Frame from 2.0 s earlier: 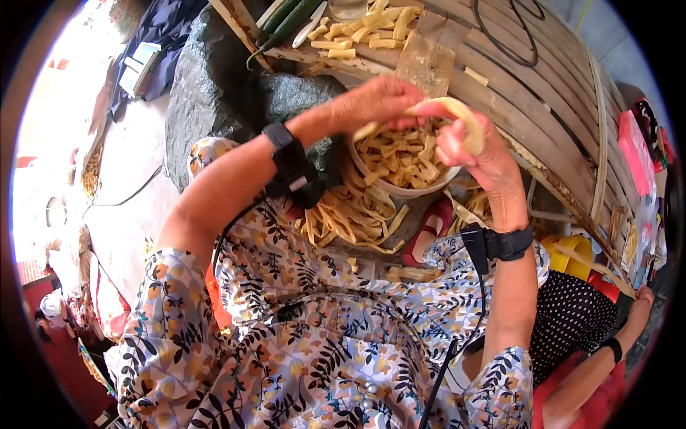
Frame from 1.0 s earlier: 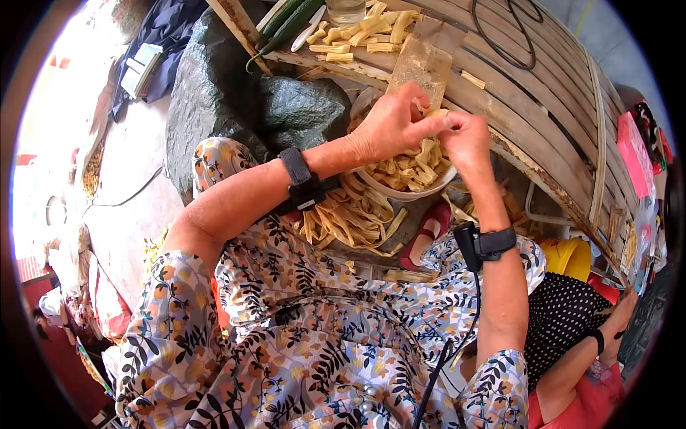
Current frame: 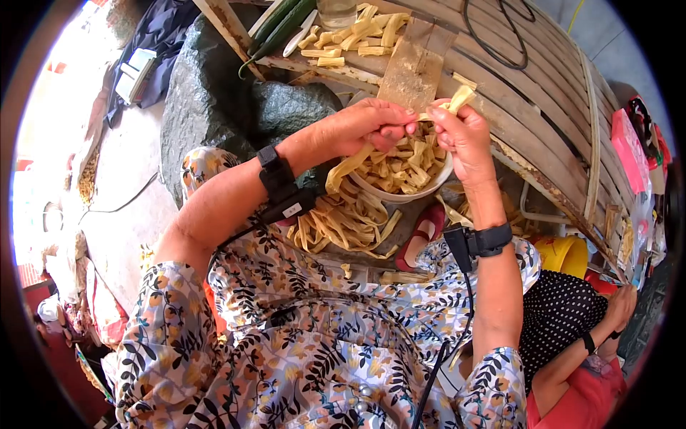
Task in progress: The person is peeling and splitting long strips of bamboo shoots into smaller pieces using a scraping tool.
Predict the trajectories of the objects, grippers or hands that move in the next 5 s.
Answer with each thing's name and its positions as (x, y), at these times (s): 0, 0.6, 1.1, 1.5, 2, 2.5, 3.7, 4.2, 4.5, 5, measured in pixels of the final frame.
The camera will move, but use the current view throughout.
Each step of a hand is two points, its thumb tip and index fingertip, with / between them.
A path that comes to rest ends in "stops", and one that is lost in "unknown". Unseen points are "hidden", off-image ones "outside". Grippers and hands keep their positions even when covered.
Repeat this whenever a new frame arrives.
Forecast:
long pale yellow strip: (420, 117) (415, 116) (414, 110) (409, 111) (406, 100) (407, 40) (410, 98) (400, 124) (403, 104) (411, 125)
left hand: (411, 113)/(410, 131) (406, 113)/(405, 133) (429, 119)/(424, 126) (407, 117)/(411, 128) (399, 97)/(400, 112) (397, 35)/(395, 40) (402, 99)/(404, 93) (392, 110)/(388, 99) (399, 102)/(407, 121) (416, 128)/(425, 139)
right hand: (436, 108)/(433, 106) (445, 98)/(436, 102) (436, 96)/(428, 98) (424, 101)/(424, 102) (445, 94)/(444, 91) (451, 48)/(450, 46) (454, 90)/(451, 86) (415, 138)/(411, 139) (429, 115)/(401, 107) (404, 130)/(401, 110)

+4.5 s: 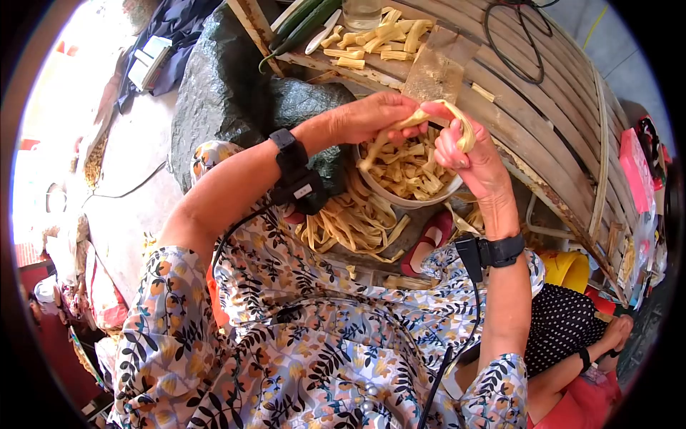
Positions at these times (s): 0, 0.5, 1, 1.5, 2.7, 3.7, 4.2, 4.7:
long pale yellow strip: (427, 112) (432, 133) (430, 128) (440, 121) (428, 119) (441, 52) (404, 45) (385, 25)
short knotted yellow piece: hidden hidden hidden hidden hidden hidden (467, 94) (414, 146)
left hand: (423, 109)/(428, 128) (436, 137)/(444, 147) (432, 121)/(425, 121) (437, 108)/(439, 112) (416, 120)/(420, 132) (428, 41)/(420, 51) (399, 32)/(407, 46) (395, 35)/(381, 18)
right hand: (454, 125)/(425, 114) (427, 138)/(424, 118) (424, 124)/(424, 128) (461, 113)/(459, 108) (468, 108)/(452, 113) (477, 58)/(474, 61) (486, 87)/(465, 93) (427, 154)/(427, 151)

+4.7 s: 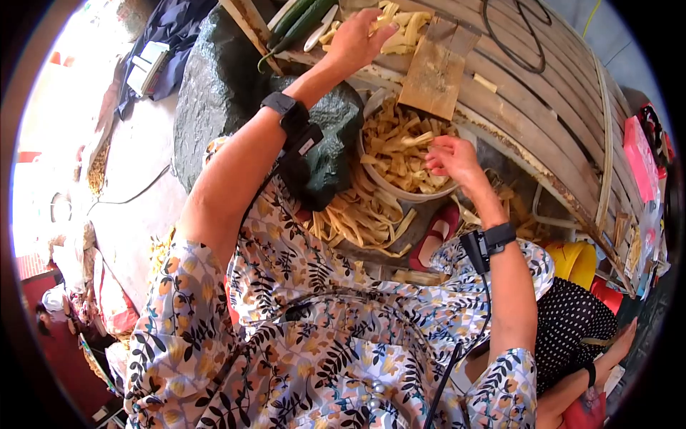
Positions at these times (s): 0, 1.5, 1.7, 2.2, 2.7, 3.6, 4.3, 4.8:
long pale yellow strip: (384, 18) hidden hidden hidden hidden (378, 43) stops
long pale yellow strip: hidden (347, 201) (401, 188) (471, 140) (418, 204) (411, 150) (415, 129) (435, 129)
left hand: (394, 29)/(379, 12) (385, 108)/(384, 113) (402, 136)/(403, 133) (449, 234)/(435, 237) (433, 7)/(480, 50) (406, 163)/(405, 163) (406, 140)/(413, 137) (419, 133)/(422, 131)
right hand: (432, 147)/(431, 144) (352, 209)/(359, 205) (419, 203)/(433, 203) (500, 171)/(496, 162) (362, 244)/(352, 227) (432, 159)/(434, 150) (445, 138)/(439, 128) (472, 122)/(468, 127)

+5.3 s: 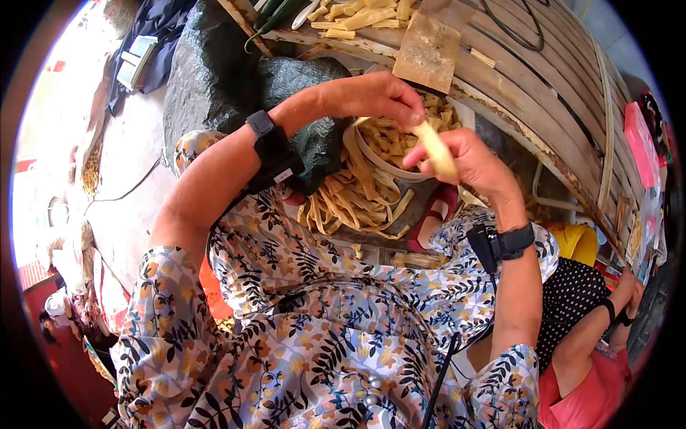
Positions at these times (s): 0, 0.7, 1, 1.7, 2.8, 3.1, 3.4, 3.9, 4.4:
long pale yellow strip: (429, 139) (429, 111) (429, 103) (434, 98) (419, 98) (360, 138) (360, 102) (363, 76) (365, 74)
left hand: (417, 116)/(415, 124) (431, 103)/(441, 111) (421, 90)/(426, 95) (434, 93)/(437, 110) (420, 99)/(420, 119) (417, 87)/(416, 109) (407, 60)/(402, 76) (417, 6)/(414, 11) (425, 6)/(418, 10)
right hand: (419, 165)/(412, 163) (425, 111)/(429, 91) (428, 102)/(431, 99) (479, 86)/(475, 83) (432, 98)/(427, 91) (447, 84)/(443, 81) (466, 59)/(462, 60) (471, 19)/(467, 20) (476, 17)/(472, 17)

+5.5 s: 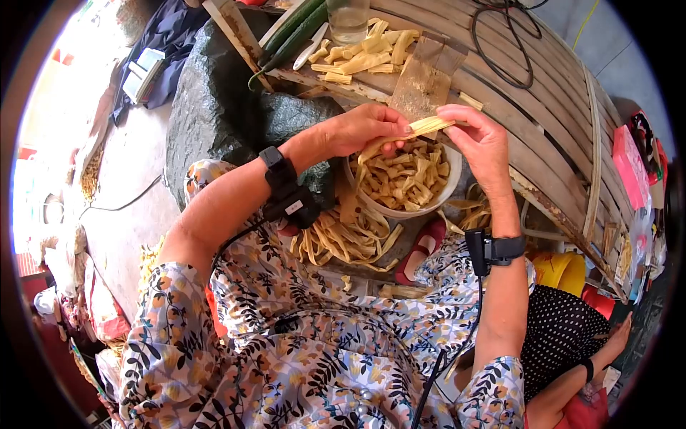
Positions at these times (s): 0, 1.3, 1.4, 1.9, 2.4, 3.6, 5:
long pale yellow strip: (413, 129) (419, 157) (417, 156) (416, 154) (424, 152) (426, 136) (356, 114)
left hand: (411, 128)/(411, 140) (407, 162)/(406, 146) (406, 157)/(405, 145) (408, 139)/(403, 136) (419, 152)/(429, 174) (418, 133)/(421, 148) (411, 57)/(407, 63)
right hand: (454, 123)/(448, 112) (449, 166)/(449, 172) (449, 157)/(447, 165) (433, 178)/(430, 173) (411, 157)/(409, 138) (467, 125)/(462, 121) (458, 64)/(457, 66)

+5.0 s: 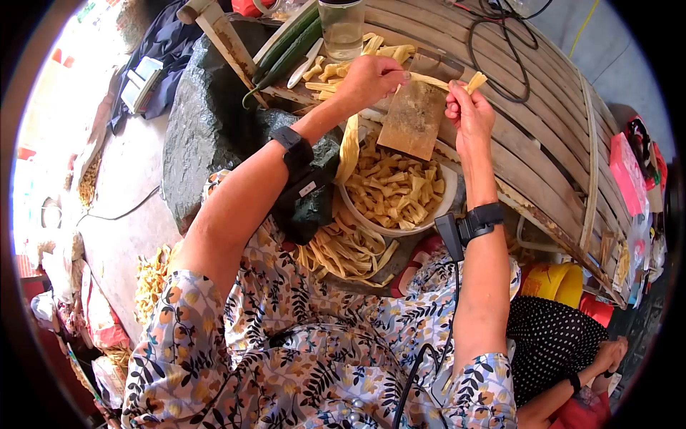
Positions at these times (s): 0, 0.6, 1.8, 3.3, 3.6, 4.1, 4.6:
long pale yellow strip: (352, 134) (343, 149) (417, 170) (422, 164) (416, 158) (415, 158) (408, 156)
left hand: (406, 77)/(402, 82) (397, 98)/(398, 101) (418, 172)/(426, 197) (416, 165)/(416, 180) (409, 159)/(407, 179) (406, 156)/(402, 175) (403, 161)/(400, 173)
right hand: (453, 82)/(452, 84) (434, 137)/(433, 138) (413, 173)/(408, 149) (451, 144)/(444, 143) (453, 142)/(441, 141) (434, 157)/(430, 150) (438, 147)/(430, 149)

